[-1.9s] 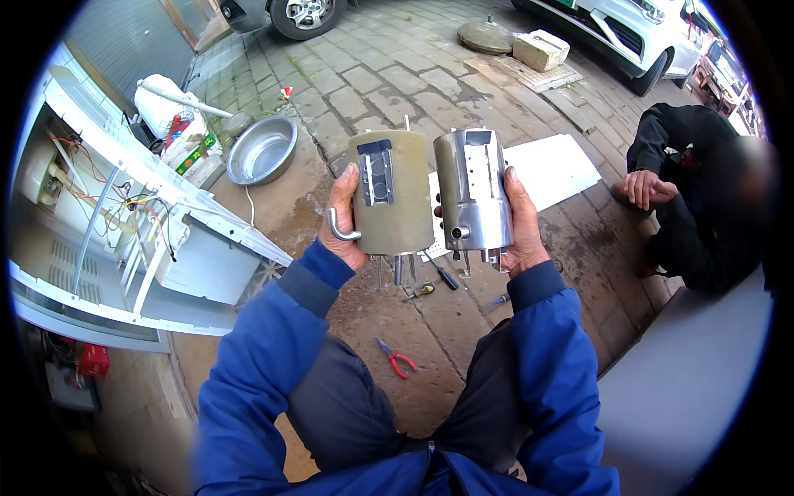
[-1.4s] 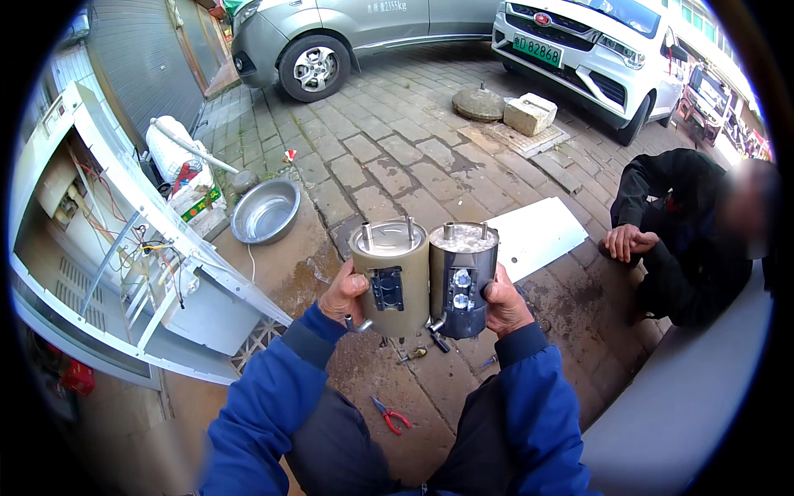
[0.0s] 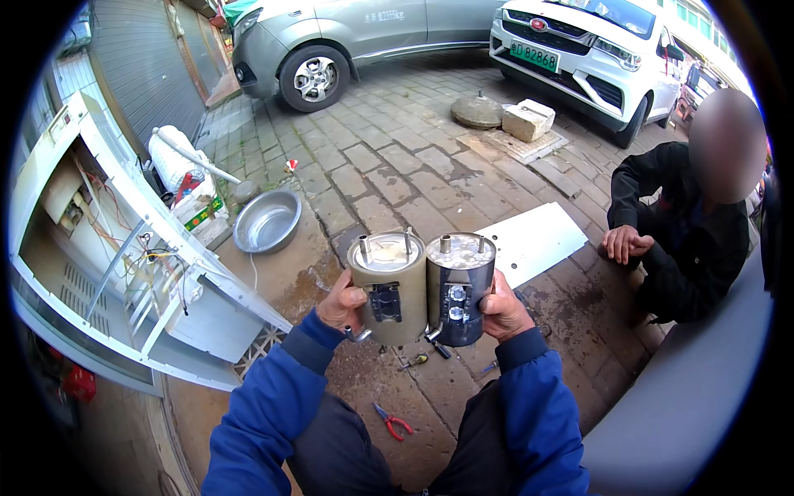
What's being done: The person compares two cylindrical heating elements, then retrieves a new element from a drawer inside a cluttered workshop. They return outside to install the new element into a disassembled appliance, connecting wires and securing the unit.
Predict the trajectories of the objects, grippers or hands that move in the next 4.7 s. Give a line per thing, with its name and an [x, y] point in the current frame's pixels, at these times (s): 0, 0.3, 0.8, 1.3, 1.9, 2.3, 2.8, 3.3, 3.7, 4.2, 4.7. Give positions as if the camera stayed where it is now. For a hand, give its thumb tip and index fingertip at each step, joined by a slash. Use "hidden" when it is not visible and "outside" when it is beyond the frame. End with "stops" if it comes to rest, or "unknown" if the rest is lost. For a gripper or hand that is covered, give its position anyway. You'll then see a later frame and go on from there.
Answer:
olive foam-wrapped heating tank: [390, 290] [391, 290] [388, 290] [389, 288] [378, 271] [371, 263] [344, 255] [341, 258] [341, 291] [277, 330] [312, 310]
bare stainless steel heating tank: [459, 290] [441, 295] [463, 293] [453, 297] [465, 281] [447, 280] [457, 294] [450, 297] [452, 299] [242, 187] [159, 146]
left hand: [361, 298]/[391, 253] [362, 294]/[393, 254] [360, 292]/[396, 257] [361, 287]/[393, 254] [343, 245]/[377, 243] [332, 242]/[363, 238] [300, 241]/[333, 232] [306, 242]/[335, 236] [299, 270]/[335, 267] [226, 315]/[274, 309] [265, 292]/[306, 291]
right hand: [480, 306]/[453, 260] [482, 305]/[455, 259] [480, 305]/[451, 259] [481, 298]/[453, 260] [485, 264]/[460, 256] [481, 260]/[460, 258] [471, 274]/[469, 282] [473, 273]/[473, 281] [472, 294]/[472, 303] [282, 198]/[294, 214] [367, 292]/[376, 299]

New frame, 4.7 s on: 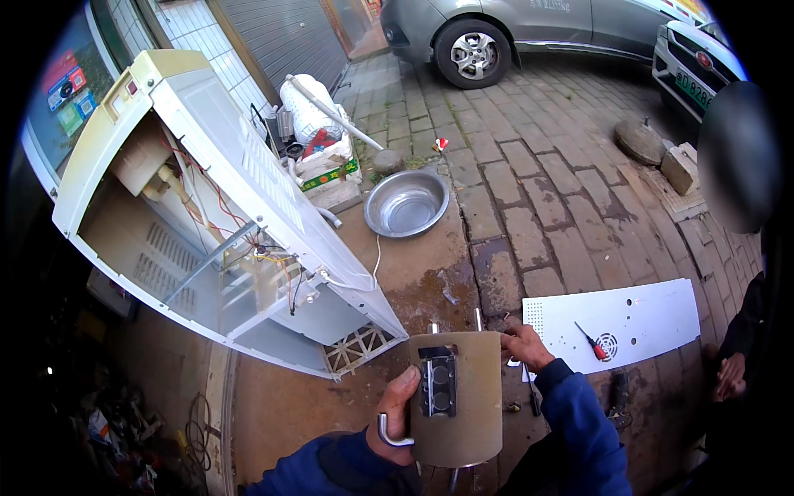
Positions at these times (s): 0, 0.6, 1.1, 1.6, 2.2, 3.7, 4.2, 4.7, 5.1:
olive foam-wrapped heating tank: [457, 397] [518, 371] [503, 377] [472, 363] [393, 383] [349, 324] [324, 347] [266, 373] [258, 374]
left hand: [409, 368]/[454, 362] [471, 340]/[515, 337] [477, 357]/[513, 338] [437, 350]/[471, 330] [368, 375]/[405, 334] [340, 389]/[338, 355] [305, 392]/[300, 328] [256, 385]/[273, 354] [240, 387]/[261, 358]
right hand: [499, 334]/[504, 340] [534, 372]/[535, 373] [541, 389]/[547, 386] [543, 408]/[542, 385] [384, 427]/[435, 356] [330, 345]/[357, 310] [307, 373]/[341, 322] [286, 384]/[295, 355] [293, 277]/[290, 273]

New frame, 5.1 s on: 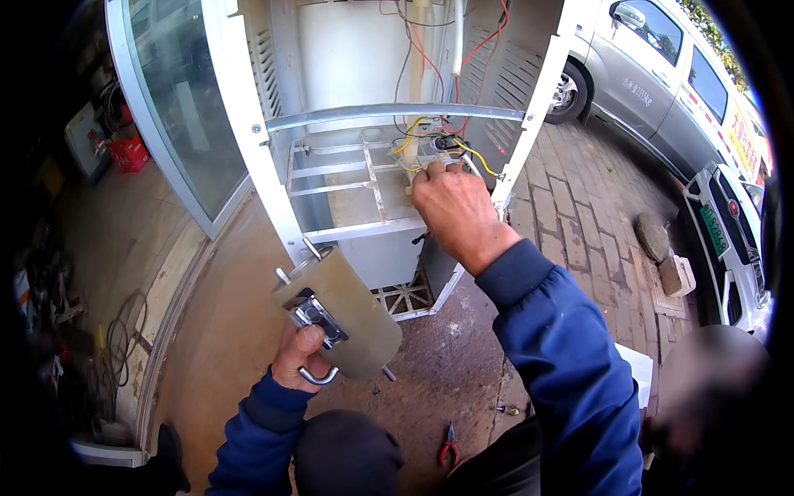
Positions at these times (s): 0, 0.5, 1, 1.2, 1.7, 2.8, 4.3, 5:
olive foam-wrapped heating tank: [339, 314] [315, 293] [341, 255] [360, 257] [368, 263] [368, 276] [398, 284] [481, 280]
short white silicone tube: [422, 181] [477, 259] [467, 349] [478, 348] [477, 346] [464, 353] [475, 383] [508, 396]
left hand: [311, 330]/[335, 290] [268, 298]/[305, 266] [312, 274]/[343, 225] [348, 279]/[365, 230] [371, 287]/[372, 238] [368, 302]/[371, 255] [406, 297]/[408, 267] [468, 291]/[470, 272]
right hand: [437, 200]/[432, 193] [467, 264]/[458, 246] [464, 359]/[461, 346] [475, 358]/[472, 346] [476, 355]/[473, 347] [464, 360]/[460, 348] [463, 361]/[458, 357] [532, 328]/[502, 298]

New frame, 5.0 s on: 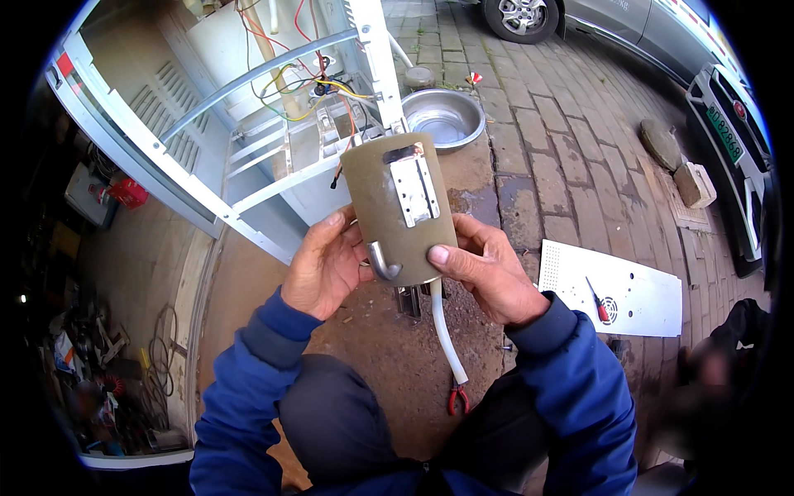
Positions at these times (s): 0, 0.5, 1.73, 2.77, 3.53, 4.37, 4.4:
olive foam-wrapped heating tank: [399, 208] [393, 207] [372, 201] [572, 289] [566, 269] hidden hidden
short white silicone tube: [444, 335] [398, 335] [414, 330] [552, 345] [566, 311] hidden hidden
left hand: [346, 220]/[381, 202] [391, 243]/[387, 201] [378, 244]/[369, 193] [449, 333]/[448, 276] [416, 398]/[420, 374] [68, 359]/[75, 362] [62, 341]/[69, 346]
right hand: [432, 251]/[422, 223] [416, 290]/[419, 231] [403, 296]/[410, 302] [567, 286]/[575, 284] [556, 347]/[557, 349] [31, 234]/[55, 228] [34, 219]/[56, 214]

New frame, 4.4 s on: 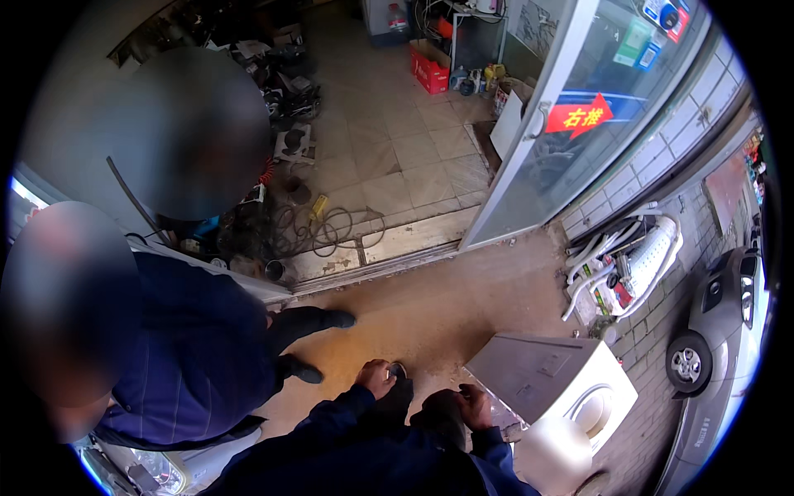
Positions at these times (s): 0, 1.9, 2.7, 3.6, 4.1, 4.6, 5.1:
left hand: [392, 378]/[387, 371] [306, 141]/[309, 147] [310, 50]/[306, 56] [308, 9]/[307, 10] outside outside outside
right hand: [454, 396]/[461, 389] [370, 72]/[372, 75] [371, 31]/[371, 32] [350, 14]/[352, 15] [327, 7]/[326, 9] [313, 10]/[311, 12] [311, 10]/[309, 12]

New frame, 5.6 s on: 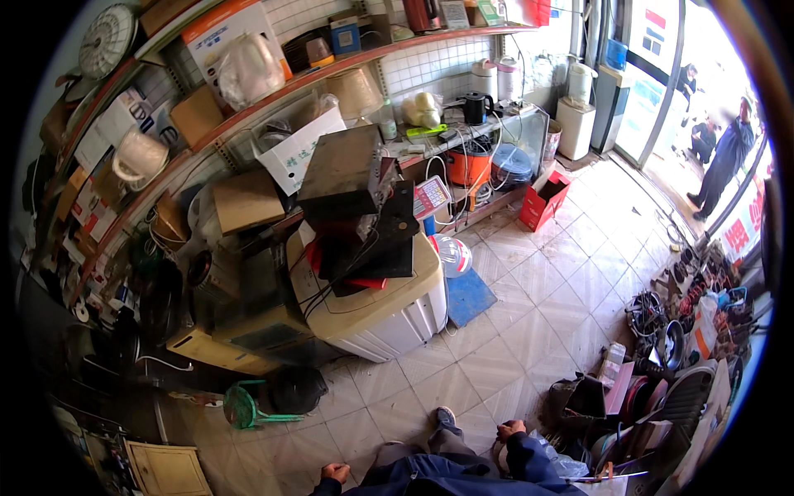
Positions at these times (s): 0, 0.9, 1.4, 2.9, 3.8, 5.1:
wooden drawer: [143, 462] [143, 462] [143, 462] [154, 470] [161, 471] [161, 471]
left hand: [347, 466]/[346, 468] [272, 476]/[274, 480] outside outside [177, 485]/[182, 487] [155, 478]/[157, 478]
right hand: [498, 428]/[497, 431] [418, 455]/[424, 452] [274, 410]/[278, 412] [155, 465]/[156, 468] [151, 463]/[152, 462] [149, 472]/[147, 474]

